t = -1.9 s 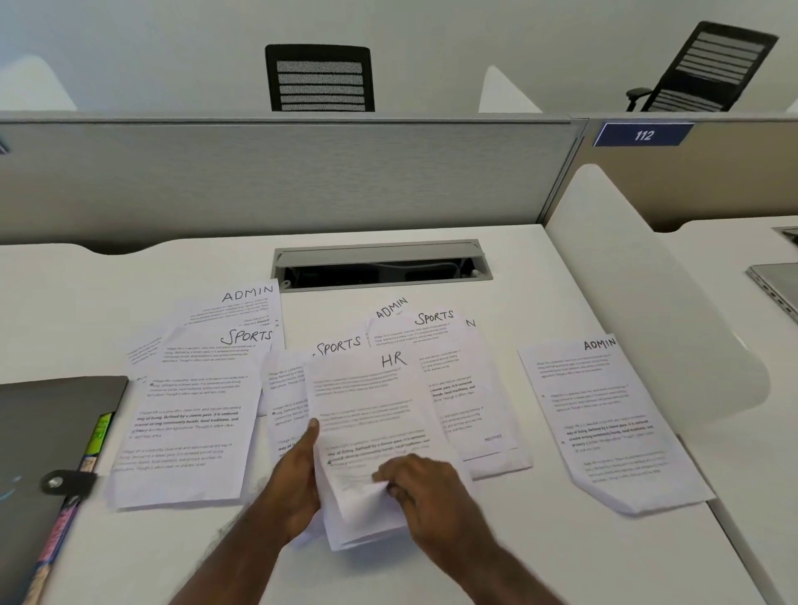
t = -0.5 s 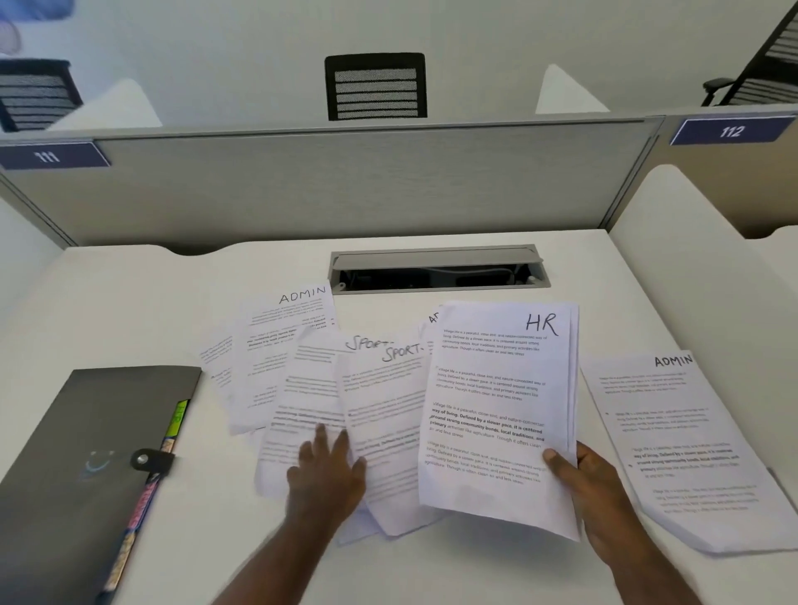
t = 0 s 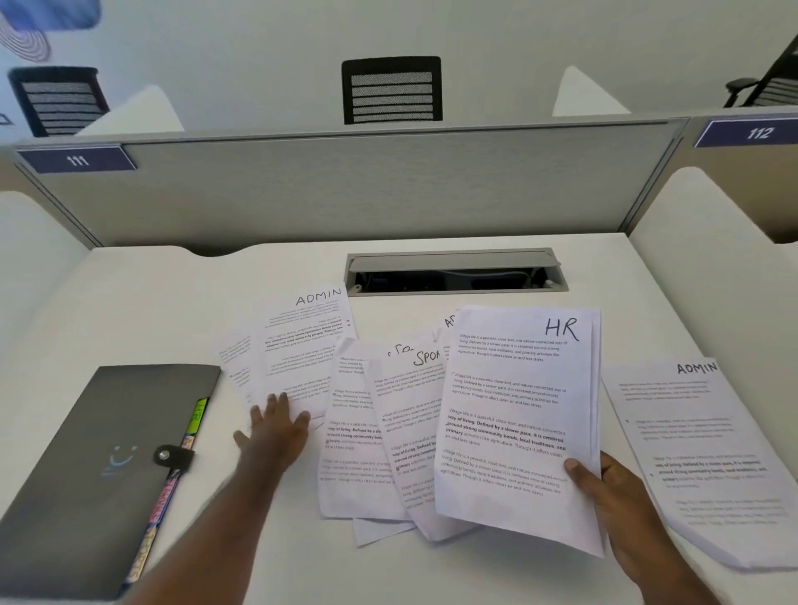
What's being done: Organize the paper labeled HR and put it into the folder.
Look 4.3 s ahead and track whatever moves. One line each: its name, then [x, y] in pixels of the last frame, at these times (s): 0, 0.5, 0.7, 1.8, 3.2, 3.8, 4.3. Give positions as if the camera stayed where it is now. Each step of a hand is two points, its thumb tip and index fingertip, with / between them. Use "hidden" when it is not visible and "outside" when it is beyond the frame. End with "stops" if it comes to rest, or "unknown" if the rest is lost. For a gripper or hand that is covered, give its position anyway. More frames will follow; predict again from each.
stack of HR papers: [520, 424] [511, 423] [506, 422] [457, 428] [403, 407] [384, 383] [403, 437]
HR sheet: [239, 364] [239, 364] [268, 363] [264, 365] [353, 401] hidden hidden
ADMIN sheet: [299, 353] [377, 341] stops
left hand: [304, 412]/[283, 395] [340, 428]/[328, 397] [280, 421]/[256, 427] [243, 406]/[241, 403] [361, 422]/[376, 416] [378, 419]/[377, 397] [303, 398]/[319, 376]
right hand: [567, 462]/[561, 450] [558, 460]/[552, 448] [554, 459]/[548, 446] [503, 458]/[496, 446] [453, 427]/[443, 419] [443, 427]/[445, 407] [486, 417]/[479, 406]

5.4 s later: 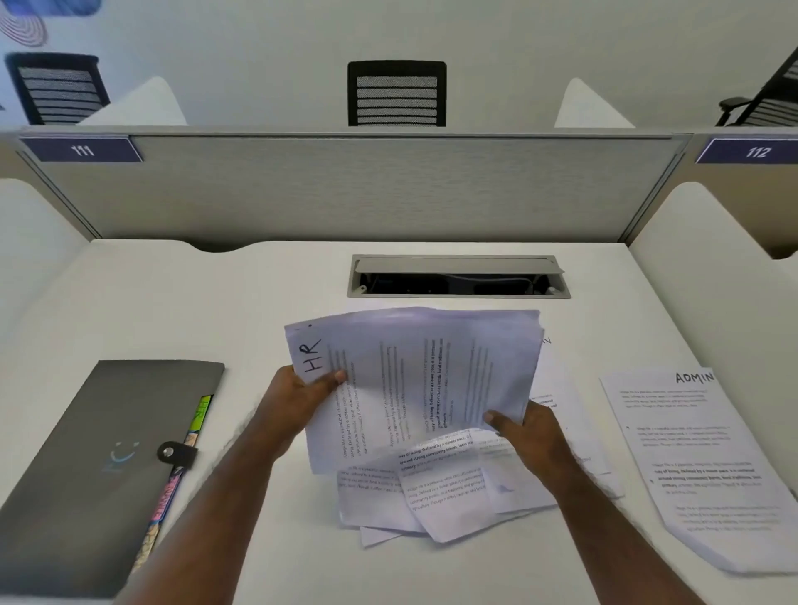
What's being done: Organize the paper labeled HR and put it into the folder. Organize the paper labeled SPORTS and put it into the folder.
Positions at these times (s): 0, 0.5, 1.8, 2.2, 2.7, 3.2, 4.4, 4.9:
stack of HR papers: [418, 384] [365, 395] [294, 475] [249, 469] [170, 452] [143, 461] hidden hidden
grey expanding folder: [112, 467] [112, 467] [93, 471] [72, 471] [60, 463] [66, 461] [107, 463] [110, 464]
left hand: [341, 373]/[341, 370] [292, 390]/[297, 380] [164, 491]/[139, 466] [112, 464]/[123, 437] [91, 457]/[106, 435] [92, 457]/[108, 430] [154, 478]/[165, 458] [179, 483]/[194, 451]
right hand: [486, 415]/[489, 404] [476, 441]/[475, 435] [335, 492]/[330, 472] [292, 489]/[289, 469] [218, 467]/[224, 446] [151, 461]/[162, 459] [296, 456]/[287, 452] [450, 448]/[442, 435]

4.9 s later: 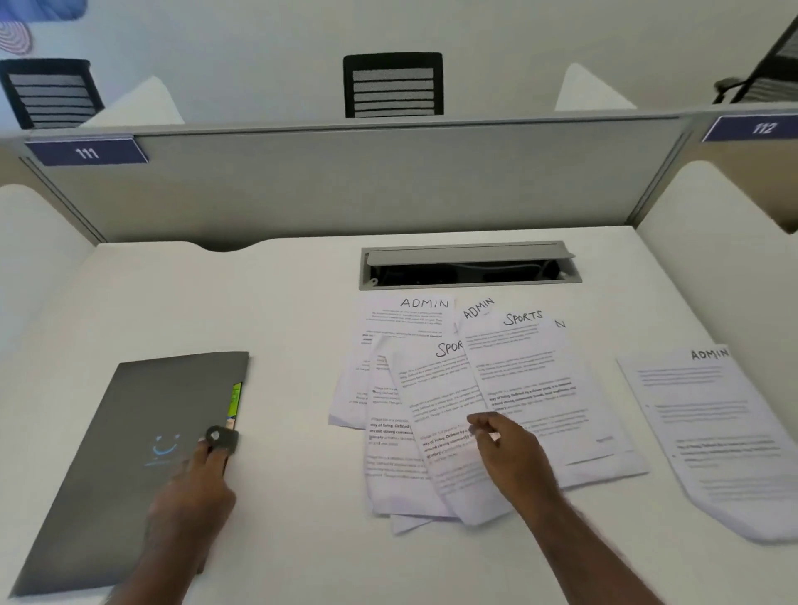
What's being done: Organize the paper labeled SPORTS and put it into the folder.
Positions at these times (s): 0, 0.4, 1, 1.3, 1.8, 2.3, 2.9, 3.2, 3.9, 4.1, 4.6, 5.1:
grey expanding folder: [143, 462] [178, 455] stops
SPORTS papers: [446, 427] [446, 427] [455, 425] [452, 425] [435, 414] [430, 420] [365, 407] [312, 404] [311, 413] [334, 413] [417, 428] [418, 428]
SPORTS sheet: [534, 393] [534, 393] [537, 388] [546, 390] [545, 367] [431, 412] hidden hidden hidden hidden hidden hidden
SPORTS sheet: [393, 443] [393, 443] [393, 443] [393, 443] [393, 443] [393, 443] [393, 443] [432, 424] [469, 377] [515, 329] [427, 428] hidden
left hand: [211, 478]/[222, 446] [329, 467]/[342, 441] [461, 465]/[417, 440] [438, 461]/[418, 444] [382, 436]/[388, 432] [372, 434]/[390, 434] [328, 439]/[328, 414] [283, 444]/[282, 417] [285, 452]/[283, 425] [309, 452]/[308, 426] [364, 438]/[374, 426] [380, 454]/[382, 427]
right hand: [479, 432]/[469, 419] [555, 429]/[601, 409] [571, 431]/[608, 410] [598, 421]/[603, 418] [598, 420]/[594, 406] [496, 455]/[493, 441] [482, 460]/[486, 443] [452, 490]/[493, 441] [537, 430]/[531, 421] [560, 403]/[552, 392] [493, 472]/[484, 460] [628, 452]/[637, 431]

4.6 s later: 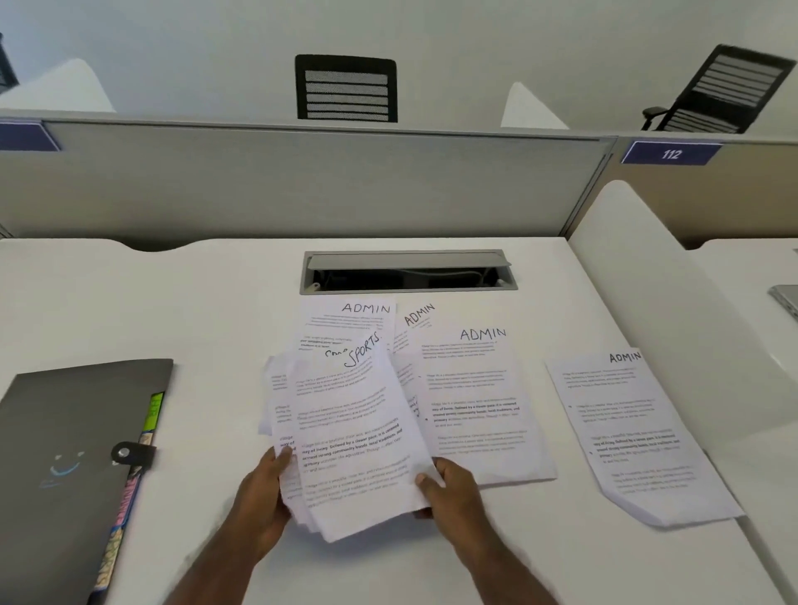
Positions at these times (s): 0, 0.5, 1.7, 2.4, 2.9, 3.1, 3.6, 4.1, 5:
SPORTS papers: [349, 437] [350, 437] [222, 418] [204, 424] [249, 435] [296, 441] [340, 449] [338, 453] [368, 423]
SPORTS sheet: hidden hidden [373, 484] [337, 500] [478, 409] [390, 376] [327, 434] hidden hidden
left hand: [293, 449]/[306, 436] [310, 465]/[313, 437] [188, 469]/[187, 435] [171, 475]/[169, 444] [212, 477]/[218, 447] [248, 481]/[257, 449] [301, 470]/[315, 455] [313, 477]/[314, 448] [244, 423]/[279, 409]
right hand: [422, 478]/[415, 467] [548, 453]/[558, 432] [359, 567]/[368, 510] [419, 511]/[374, 504] [604, 444]/[573, 419] [523, 415]/[466, 392] [386, 531]/[347, 511] [376, 500]/[388, 446] [435, 445]/[431, 429]

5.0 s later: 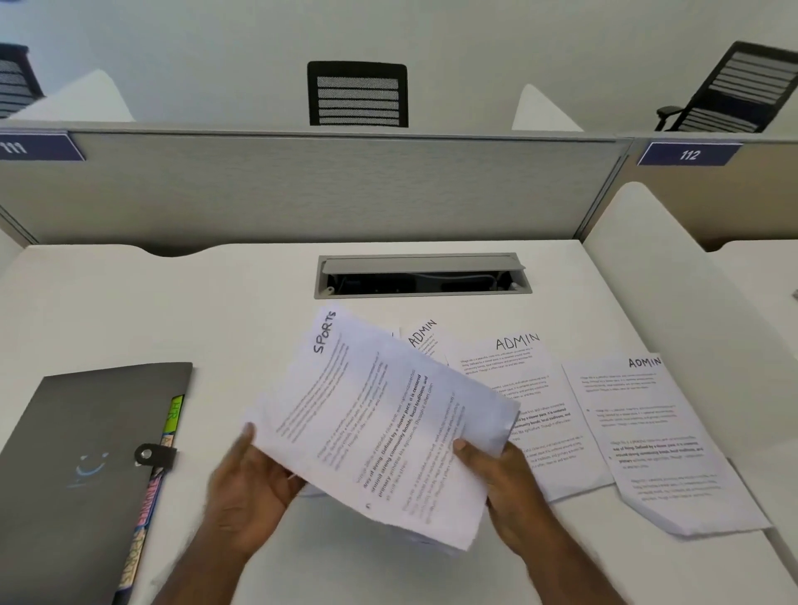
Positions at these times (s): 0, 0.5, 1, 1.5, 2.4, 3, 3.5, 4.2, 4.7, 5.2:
grey expanding folder: [82, 479] [82, 479] [82, 479] [82, 479] [82, 479] [82, 479] [76, 486] [60, 470] [58, 468] [54, 462]
SPORTS papers: [384, 427] [383, 418] [387, 432] [374, 398] [311, 482] [308, 448] [272, 482] [274, 465] [268, 465] [266, 463]
left hand: [262, 427]/[296, 412] [305, 429]/[309, 399] [319, 431]/[317, 417] [297, 392]/[307, 389] [259, 413]/[261, 418] [103, 486]/[97, 475] [134, 510]/[117, 491] [84, 490]/[31, 460] [65, 477]/[26, 457] [26, 498]/[45, 460]
right hand: [451, 450]/[447, 433] [466, 426]/[463, 405] [457, 441]/[458, 427] [455, 438]/[451, 413] [371, 433]/[372, 376] [341, 460]/[335, 444] [310, 487]/[306, 472] [312, 473]/[308, 456] [307, 470]/[304, 451] [304, 469]/[301, 451]

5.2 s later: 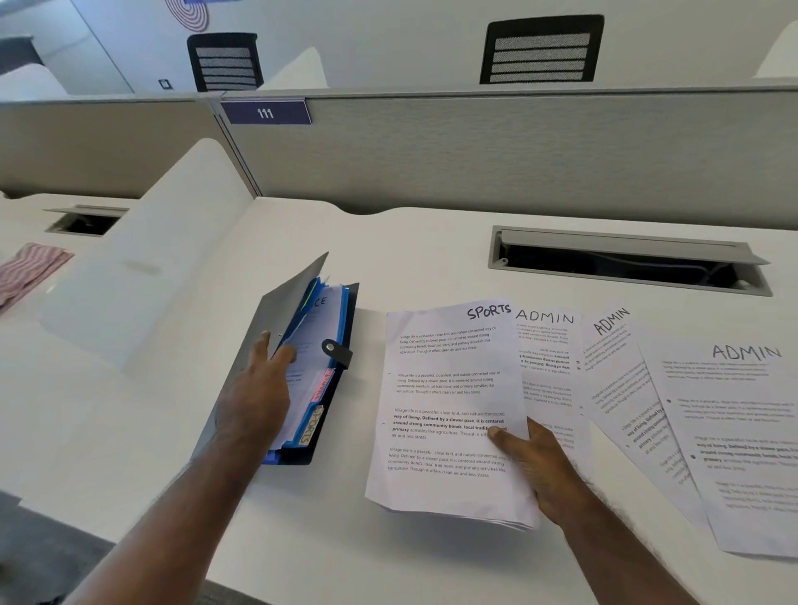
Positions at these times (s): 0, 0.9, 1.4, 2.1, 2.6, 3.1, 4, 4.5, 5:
grey expanding folder: [281, 369] [276, 373] [269, 375] [270, 372] [275, 378] [272, 381] [285, 390] stops
SPORTS papers: [451, 414] [437, 398] [378, 356] [340, 369] [324, 378] [309, 378] hidden hidden hidden
ADMIN sheet: [744, 443] [744, 443] [744, 443] [744, 443] [744, 443] [744, 443] [744, 443] [744, 443] [713, 441]
left hand: [276, 391]/[289, 365] [287, 404]/[284, 357] [276, 417]/[287, 354] [271, 428]/[299, 433] [274, 422]/[302, 405] [269, 418]/[286, 370] [314, 442]/[328, 410] [383, 419]/[397, 391] [543, 479]/[534, 436]
right hand: [489, 430]/[485, 412] [473, 413]/[468, 400] [423, 370]/[418, 356] [365, 366]/[363, 355] [331, 389]/[331, 381] [315, 388]/[309, 386] [370, 409]/[373, 383] [520, 405]/[506, 376] [685, 491]/[718, 456]

